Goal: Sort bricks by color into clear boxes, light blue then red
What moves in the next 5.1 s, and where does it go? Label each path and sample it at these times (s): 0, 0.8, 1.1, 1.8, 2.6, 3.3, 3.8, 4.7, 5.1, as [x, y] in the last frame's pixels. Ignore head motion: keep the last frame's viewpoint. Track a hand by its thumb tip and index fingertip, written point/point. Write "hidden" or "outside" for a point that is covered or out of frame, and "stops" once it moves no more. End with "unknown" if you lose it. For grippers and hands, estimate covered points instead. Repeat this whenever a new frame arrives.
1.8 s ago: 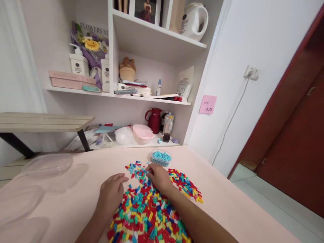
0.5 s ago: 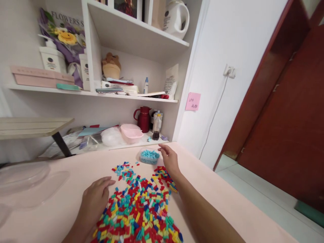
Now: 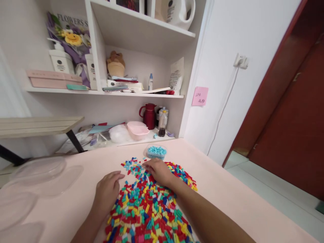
light blue brick: hidden [143, 168] [145, 167] [147, 165] [164, 149] hidden hidden hidden hidden
right hand: [147, 168]/[142, 167] [146, 169]/[143, 171] [146, 168]/[144, 171] [147, 166]/[147, 170] [167, 147]/[164, 149] [143, 166]/[139, 165] [142, 168]/[137, 167] [143, 172]/[137, 171] [142, 171]/[141, 171]

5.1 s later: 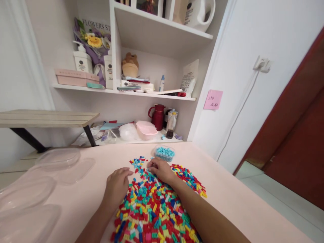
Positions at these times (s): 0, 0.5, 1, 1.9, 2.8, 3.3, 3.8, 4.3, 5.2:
light blue brick: [149, 168] [160, 152] hidden hidden hidden hidden hidden hidden hidden
right hand: [150, 170]/[149, 170] [161, 152]/[159, 152] [168, 148]/[164, 146] [150, 174]/[148, 172] [169, 148]/[169, 142] [156, 163]/[152, 160] [156, 165]/[152, 160] [155, 166]/[150, 166] [153, 168]/[151, 167]

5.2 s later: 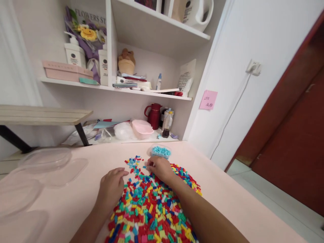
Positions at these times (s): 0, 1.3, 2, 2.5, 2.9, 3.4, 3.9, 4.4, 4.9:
right hand: [149, 168]/[147, 167] [145, 171]/[138, 173] [143, 172]/[134, 172] [142, 172]/[134, 168] [137, 177]/[129, 170] [141, 172]/[134, 167] [162, 152]/[156, 146] [138, 177]/[133, 166] [145, 166]/[140, 163]

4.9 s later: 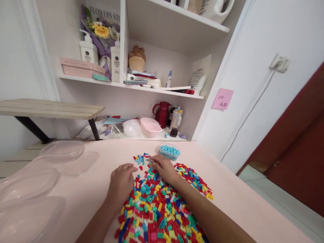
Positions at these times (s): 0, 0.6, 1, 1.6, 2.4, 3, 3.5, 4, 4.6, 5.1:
light blue brick: hidden hidden hidden [150, 167] [166, 150] hidden hidden hidden hidden hidden
right hand: [153, 163]/[148, 160] [154, 165]/[150, 166] [153, 167]/[146, 167] [153, 168]/[148, 170] [168, 152]/[163, 145] [149, 168]/[144, 164] [151, 167]/[145, 165] [155, 163]/[146, 160] [167, 154]/[162, 147] [144, 171]/[142, 155]

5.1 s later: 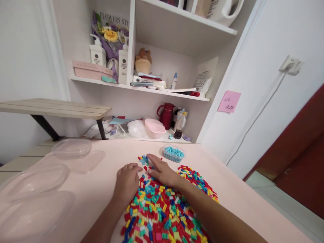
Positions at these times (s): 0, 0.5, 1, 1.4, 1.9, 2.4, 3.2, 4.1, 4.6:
right hand: [149, 171]/[146, 156] [151, 169]/[141, 161] [165, 162]/[158, 160] [162, 164]/[156, 163] [164, 166]/[157, 167] [166, 168]/[157, 171] [167, 164]/[158, 163] [162, 162]/[157, 159] [187, 147]/[183, 143]

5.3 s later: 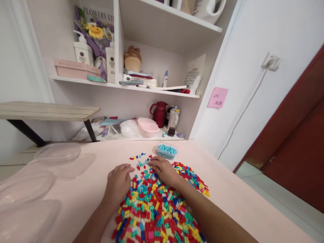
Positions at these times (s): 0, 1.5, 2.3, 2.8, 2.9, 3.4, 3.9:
right hand: [154, 166]/[147, 164] [153, 168]/[145, 170] [155, 163]/[148, 156] [154, 161]/[148, 162] [155, 160]/[151, 160] [155, 164]/[153, 167] [152, 164]/[150, 170]

